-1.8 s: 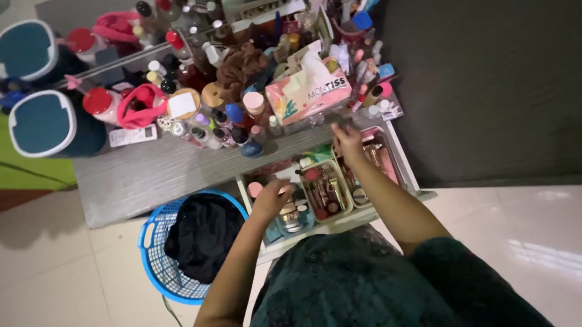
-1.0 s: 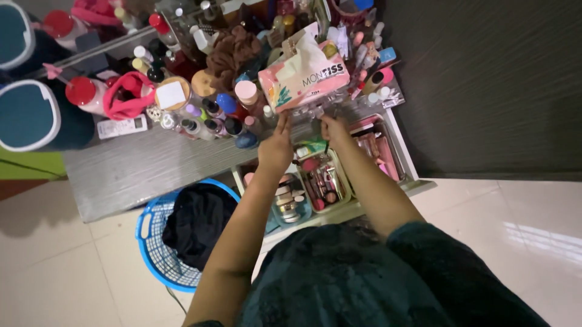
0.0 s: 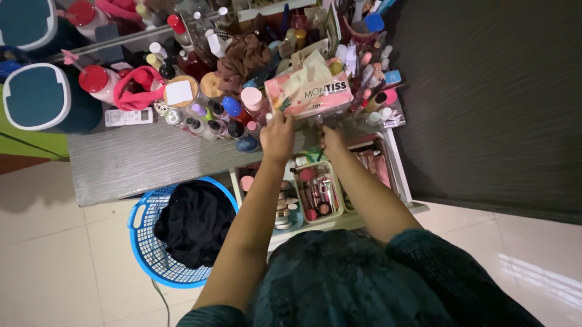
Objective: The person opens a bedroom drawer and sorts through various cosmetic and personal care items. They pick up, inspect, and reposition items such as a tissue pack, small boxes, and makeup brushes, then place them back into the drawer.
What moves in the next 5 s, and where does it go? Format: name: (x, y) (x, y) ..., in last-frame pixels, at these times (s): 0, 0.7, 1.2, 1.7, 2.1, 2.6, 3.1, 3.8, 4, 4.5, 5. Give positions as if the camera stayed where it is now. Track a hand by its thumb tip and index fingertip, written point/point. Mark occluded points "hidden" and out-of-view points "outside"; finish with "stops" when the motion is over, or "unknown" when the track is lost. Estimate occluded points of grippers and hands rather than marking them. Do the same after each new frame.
pink Montiss tissue pack: (309, 92) (309, 92) (309, 92) (309, 92) (297, 86) (295, 85) (295, 87) (295, 85) (294, 86) (292, 86) (293, 91)
dark makeup pencil: (321, 153) (316, 153) (314, 155) (312, 155) (312, 151) (310, 151) (310, 152) (310, 159) (310, 161) (310, 167) (307, 163)
left hand: (288, 117)/(289, 118) (288, 114)/(285, 113) (293, 121)/(285, 114) (283, 116)/(282, 117) (294, 106)/(302, 100) (303, 122)/(302, 89) (301, 122)/(302, 89) (303, 122)/(302, 86) (302, 124)/(301, 87) (299, 114)/(301, 103) (296, 123)/(294, 93)
right hand: (321, 124)/(322, 127) (316, 124)/(313, 129) (308, 123)/(313, 130) (312, 123)/(309, 131) (309, 125)/(308, 130) (311, 120)/(307, 125) (311, 123)/(308, 128) (306, 130)/(304, 137) (306, 134)/(304, 143) (302, 139)/(305, 148) (301, 133)/(302, 143)

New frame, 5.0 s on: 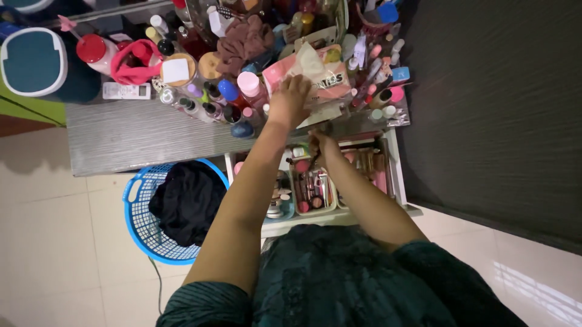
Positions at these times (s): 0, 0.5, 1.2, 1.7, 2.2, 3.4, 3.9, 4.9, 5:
small clear acrylic drawer: (321, 115) (320, 125) (318, 122) (314, 126) stops
dark makeup pencil: (316, 156) hidden hidden (318, 176) (370, 153) (409, 173) (402, 168) hidden hidden
white card with pink applicator: (322, 114) (322, 114) (322, 114) (310, 130) (312, 134) (400, 190) (389, 182) (272, 200) (269, 199)
left hand: (308, 114)/(308, 83) (305, 111)/(307, 81) (296, 138)/(301, 124) (302, 142)/(296, 125) (296, 150)/(293, 147) (289, 195)/(286, 188) (272, 208)/(270, 200) (279, 190)/(275, 191) (275, 191)/(272, 192)
right hand: (311, 125)/(311, 135) (317, 142)/(317, 148) (316, 140)/(310, 144) (320, 146)/(313, 146) (370, 149)/(364, 151) (403, 176)/(408, 177) (396, 170)/(402, 171) (318, 141)/(320, 136) (318, 149)/(317, 142)

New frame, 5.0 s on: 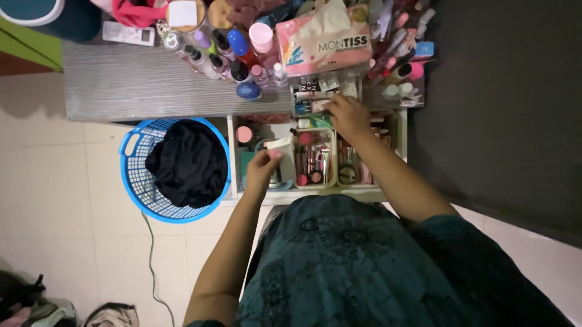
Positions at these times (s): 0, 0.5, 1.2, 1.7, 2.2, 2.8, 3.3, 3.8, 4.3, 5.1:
dark makeup pencil: hidden (330, 97) (341, 106) (327, 130) hidden hidden hidden hidden hidden hidden
white card with pink applicator: (282, 157) (286, 157) (287, 152) (299, 135) (264, 148) (258, 167) (259, 164) (335, 150) (335, 137) (340, 139)
pink and white sachet: (315, 95) (315, 98) (318, 114) (306, 137) (269, 149) (264, 167) (265, 165) (335, 158) (335, 146) (340, 147)
black packet with white lettering: (315, 84) (315, 84) (315, 84) (315, 84) (315, 84) (310, 86) (313, 90) (314, 87) (324, 81) (381, 110)
left hand: (282, 157)/(278, 157) (284, 155)/(282, 154) (283, 151)/(280, 148) (311, 139)/(297, 126) (266, 153)/(256, 147) (260, 172)/(251, 166) (262, 171)/(253, 164) (336, 164)/(333, 147) (338, 147)/(333, 135) (336, 153)/(332, 136)
right hand: (330, 118)/(329, 111) (329, 104)/(327, 90) (337, 122)/(344, 114) (321, 144)/(323, 139) (327, 110)/(325, 104) (314, 97)/(317, 94) (313, 98)/(323, 98) (321, 92)/(326, 92) (339, 87)/(337, 80) (374, 102)/(376, 103)

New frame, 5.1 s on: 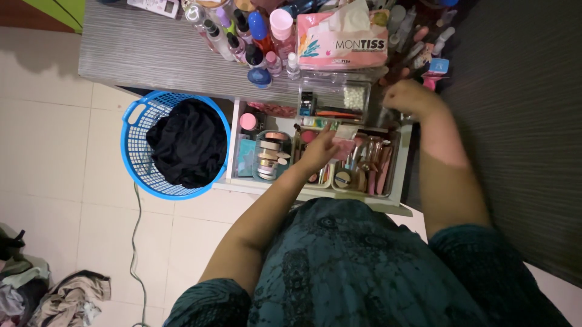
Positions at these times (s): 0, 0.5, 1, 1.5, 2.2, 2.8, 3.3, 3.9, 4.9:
white card with pink applicator: (345, 138) (344, 139) (344, 141) (342, 140) (345, 139) (313, 147) (260, 162) (255, 159) (226, 166)
pink and white sachet: (343, 147) (342, 148) (342, 150) (340, 149) (343, 148) (311, 156) (264, 169) (260, 167) (232, 171)
black packet with white lettering: (389, 116) (361, 104) (334, 100) (331, 92) stops
orange makeup pencil: (336, 114) (336, 114) (336, 114) (336, 114) (336, 114) (332, 109) (329, 107) (329, 102) (305, 159)
left hand: (338, 151)/(337, 135) (339, 151)/(339, 136) (338, 152)/(338, 137) (338, 151)/(338, 136) (340, 150)/(341, 136) (320, 157)/(313, 144) (263, 168)/(259, 162) (257, 166)/(254, 160) (228, 171)/(225, 166)
right hand: (384, 107)/(386, 109) (363, 94)/(365, 93) (340, 104)/(346, 104) (360, 99)/(373, 106) (365, 107)/(371, 114) (343, 108)/(344, 106) (339, 113)/(342, 108) (340, 108)/(340, 104) (310, 165)/(317, 152)

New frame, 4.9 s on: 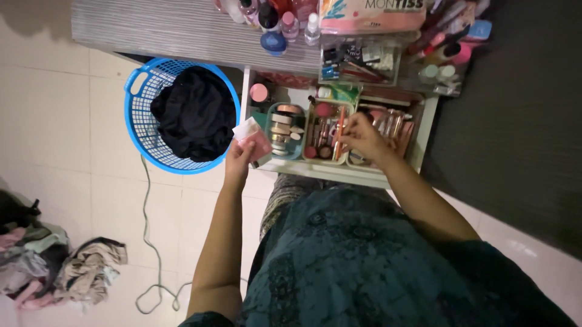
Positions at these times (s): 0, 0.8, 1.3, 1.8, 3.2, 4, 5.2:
white card with pink applicator: (250, 137) (221, 133) (219, 134) (223, 135) (249, 123) (243, 126) (245, 129)
pink and white sachet: (256, 143) (224, 141) (222, 142) (227, 142) (251, 131) (246, 134) (247, 138)
orange makeup pencil: (340, 133) (331, 140) (321, 146) (324, 139) stops
round peach compact with black rim: (325, 152) (325, 152) hidden hidden (381, 148) (381, 160) (380, 160)
left hand: (253, 142)/(248, 137) (221, 141)/(217, 131) (219, 143)/(215, 131) (223, 142)/(219, 131) (249, 131)/(246, 121) (244, 133)/(241, 124) (244, 136)/(240, 128)
right hand: (341, 138)/(349, 123) (331, 140)/(334, 143) (324, 139)/(327, 139) (319, 145)/(320, 148) (388, 149)/(391, 144) (382, 162)/(391, 161) (383, 165)/(384, 164)

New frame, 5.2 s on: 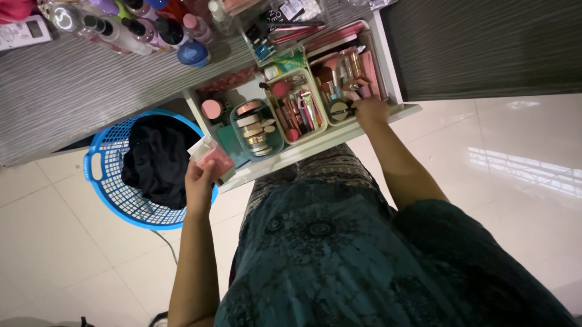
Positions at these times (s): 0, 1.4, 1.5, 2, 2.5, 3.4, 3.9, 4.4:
white card with pink applicator: (208, 153) (202, 156) (202, 154) (201, 152) (192, 175) (195, 172) (192, 162) (186, 144)
pink and white sachet: (216, 161) (210, 163) (210, 161) (209, 159) (201, 180) (204, 179) (201, 168) (196, 151)
small round pink makeup pot: (293, 134) (292, 127) (299, 117) (284, 92) (269, 99) (260, 99) (255, 99) (255, 99)
left hand: (211, 161)/(204, 155) (206, 164)/(198, 157) (207, 161)/(199, 154) (205, 159)/(197, 151) (197, 180)/(188, 173) (201, 180)/(192, 173) (199, 169)/(190, 161) (193, 154)/(185, 147)
right hand: (360, 111)/(360, 109) (292, 130)/(297, 124) (299, 120)/(305, 117) (286, 97)/(285, 92) (261, 105)/(276, 104) (286, 117)/(295, 119) (290, 120)/(299, 121) (274, 36)/(281, 35)

